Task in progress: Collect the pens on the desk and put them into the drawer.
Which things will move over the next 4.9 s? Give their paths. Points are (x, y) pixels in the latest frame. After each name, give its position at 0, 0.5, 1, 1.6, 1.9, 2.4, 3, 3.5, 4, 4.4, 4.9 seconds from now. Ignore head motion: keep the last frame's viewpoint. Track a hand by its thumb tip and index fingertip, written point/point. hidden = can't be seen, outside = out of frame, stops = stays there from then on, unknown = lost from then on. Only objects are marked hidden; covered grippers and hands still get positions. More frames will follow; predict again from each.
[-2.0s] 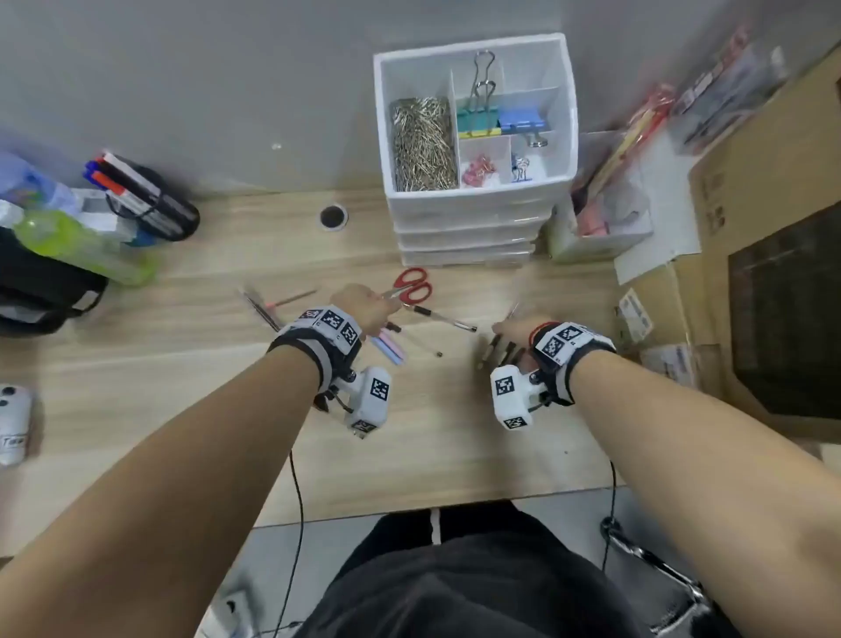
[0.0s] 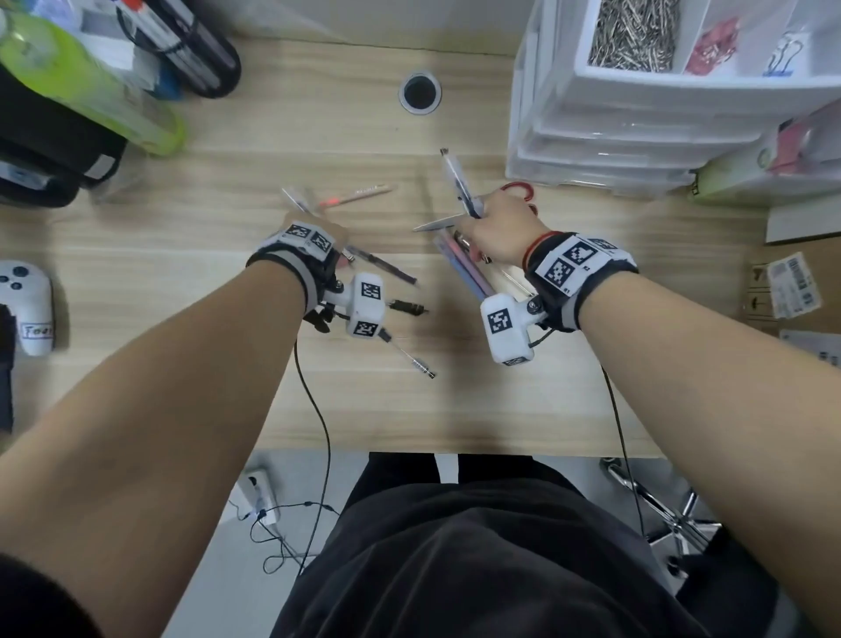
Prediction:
bunch of black pens: (463, 188) (392, 251) (364, 317) (490, 204) (500, 188) (517, 159) (504, 150) (713, 141) (767, 266) outside outside
clear plastic drawer: (644, 128) (644, 128) (644, 128) (644, 128) (644, 128) (644, 128) (673, 125) (764, 169) (808, 239) outside outside
right hand: (461, 222)/(468, 241) (403, 270)/(433, 275) (394, 330)/(400, 313) (455, 247)/(464, 243) (531, 166)/(513, 187) (588, 133)/(512, 158) (635, 145)/(637, 145) (625, 213)/(620, 221) (688, 195)/(688, 244) (678, 133)/(646, 204) (638, 191)/(652, 211)

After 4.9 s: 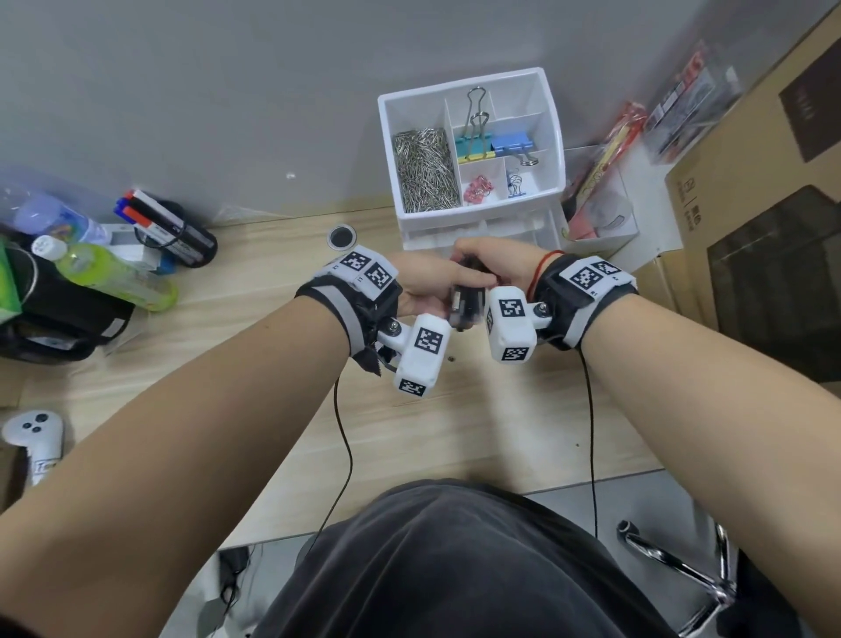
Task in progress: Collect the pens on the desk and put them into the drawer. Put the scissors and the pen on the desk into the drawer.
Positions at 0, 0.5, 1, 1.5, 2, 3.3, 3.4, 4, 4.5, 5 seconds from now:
bunch of black pens: (465, 296) (454, 267) (440, 260) (446, 257) (448, 250) stops
clear plastic drawer: (484, 237) (484, 237) (484, 237) (484, 237) (484, 237) (480, 254) (479, 249) (476, 231) stops
left hand: (491, 286)/(488, 299) (429, 279)/(405, 278) (439, 283)/(415, 278) (444, 282)/(416, 287) (460, 275)/(418, 290) (434, 296)/(382, 227) (431, 280)/(379, 211) (416, 230)/(394, 209) (373, 310)/(357, 306) (398, 334)/(379, 363)
right hand: (451, 267)/(460, 276) (442, 271)/(453, 278) (449, 264)/(466, 248) (455, 265)/(485, 244) (459, 275)/(495, 246) (504, 294)/(513, 290) (503, 281)/(506, 268) (489, 267)/(487, 232) (436, 302)/(441, 302) (430, 345)/(432, 346)

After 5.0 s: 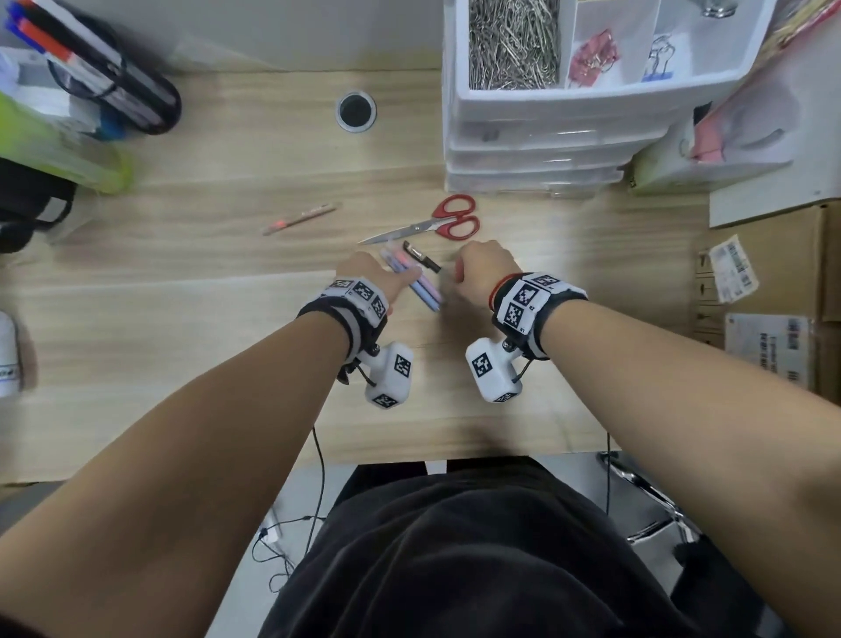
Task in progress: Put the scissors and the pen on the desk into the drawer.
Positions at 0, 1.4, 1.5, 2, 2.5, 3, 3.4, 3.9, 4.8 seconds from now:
clear pen with black cap: (432, 266) (528, 188) (560, 176) (612, 173) (599, 207) (599, 167) (606, 172) (589, 162) (588, 166)
bunch of pastel pens: (414, 279) (382, 164) (402, 136) (425, 62) (430, 64) (435, 129) (441, 148) (448, 156) (446, 153)
clear plastic drawer: (565, 132) (565, 132) (565, 132) (555, 134) (573, 155) (571, 166) (567, 182) (563, 177) (563, 177)
left hand: (423, 263)/(394, 295) (404, 165)/(399, 208) (427, 132)/(416, 185) (491, 67)/(431, 115) (492, 66)/(447, 116) (471, 171)/(448, 177) (481, 188)/(451, 212) (498, 196)/(444, 214) (503, 187)/(441, 206)
right hand: (460, 281)/(461, 280) (508, 182)/(492, 211) (542, 168)/(520, 181) (565, 163)/(560, 151) (547, 208)/(541, 209) (601, 165)/(615, 197) (607, 183)/(606, 213) (610, 132)/(619, 155) (618, 157)/(589, 161)

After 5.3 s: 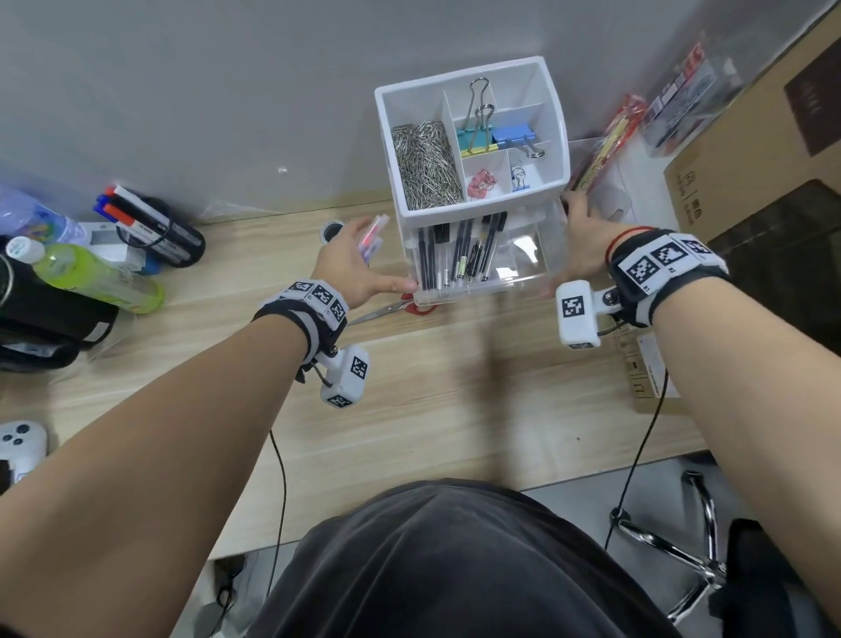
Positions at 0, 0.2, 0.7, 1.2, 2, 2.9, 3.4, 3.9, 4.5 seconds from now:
bunch of pastel pens: (372, 238) (393, 242) (383, 210) (374, 192) (395, 269) (400, 250) (366, 215) (374, 210) (395, 285)
clear plastic drawer: (485, 254) (485, 252) (476, 229) (471, 225) (479, 221) stops
clear plastic drawer: (465, 246) (465, 246) (465, 246) (465, 246) (465, 246) (465, 246) (467, 249) (474, 260) (471, 279)
left hand: (416, 284)/(369, 223) (432, 295)/(376, 202) (424, 236)/(389, 191) (417, 220)/(384, 219) (430, 264)/(436, 284) (441, 228)/(422, 264) (407, 216)/(383, 235) (423, 229)/(381, 229) (419, 279)/(410, 291)
right hand: (543, 295)/(564, 203) (522, 282)/(554, 185) (505, 231)/(552, 189) (511, 217)/(541, 166) (419, 245)/(410, 237) (434, 293)/(435, 282) (463, 250)/(462, 249) (466, 293)/(464, 301) (475, 286)/(482, 305)

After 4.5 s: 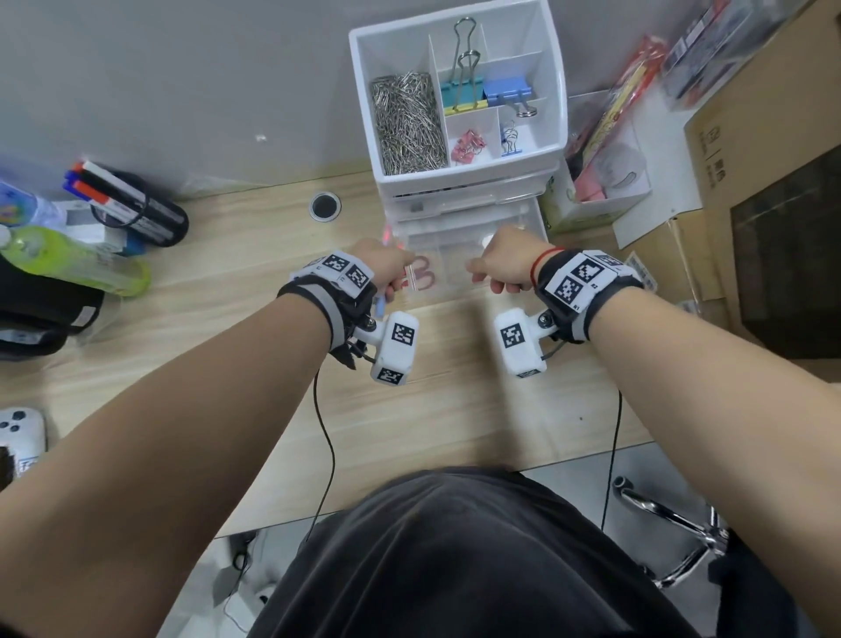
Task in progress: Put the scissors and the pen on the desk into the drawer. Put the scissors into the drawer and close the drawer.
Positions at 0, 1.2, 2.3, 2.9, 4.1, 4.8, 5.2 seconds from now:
red-handled scissors: (415, 275) (415, 275) (415, 275) (415, 275) (415, 275) (405, 279) (455, 308)
bunch of pastel pens: (385, 263) (425, 251) (415, 234) hidden hidden hidden hidden
clear plastic drawer: (467, 255) (469, 247) (464, 230) (461, 223) stops
left hand: (411, 256)/(401, 269) (431, 271)/(407, 260) (415, 251)/(369, 207) (412, 229)/(381, 203) (411, 219)/(391, 207) (377, 309)/(371, 300) (431, 307)/(424, 294)
right hand: (472, 263)/(480, 282) (427, 269)/(455, 267) (499, 246)/(500, 236) (500, 227)/(487, 218) (524, 203)/(531, 190) (436, 294)/(424, 270) (466, 323)/(465, 304)

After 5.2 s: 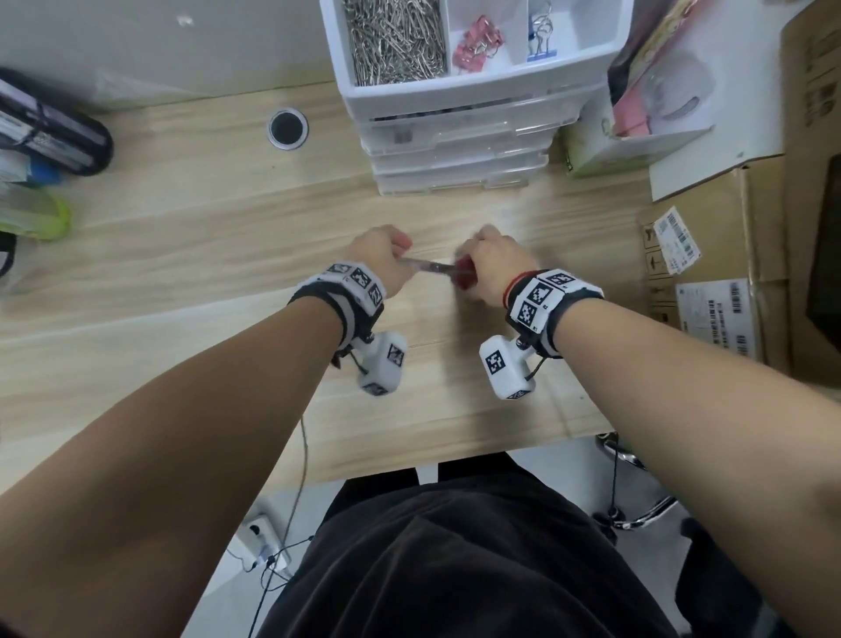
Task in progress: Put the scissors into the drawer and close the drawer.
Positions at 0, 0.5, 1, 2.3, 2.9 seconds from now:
red-handled scissors: (447, 270) (525, 243) (546, 195) (486, 171) hidden
clear plastic drawer: (457, 179) (459, 178) (462, 204) (455, 190) (455, 178)
left hand: (417, 266)/(410, 249) (458, 165)/(451, 185) (450, 224)/(461, 224) (399, 216)/(343, 156) (390, 176)/(364, 168)
right hand: (459, 287)/(459, 263) (539, 266)/(537, 257) (564, 212)/(548, 198) (529, 203)/(530, 200) (533, 158)/(544, 156)

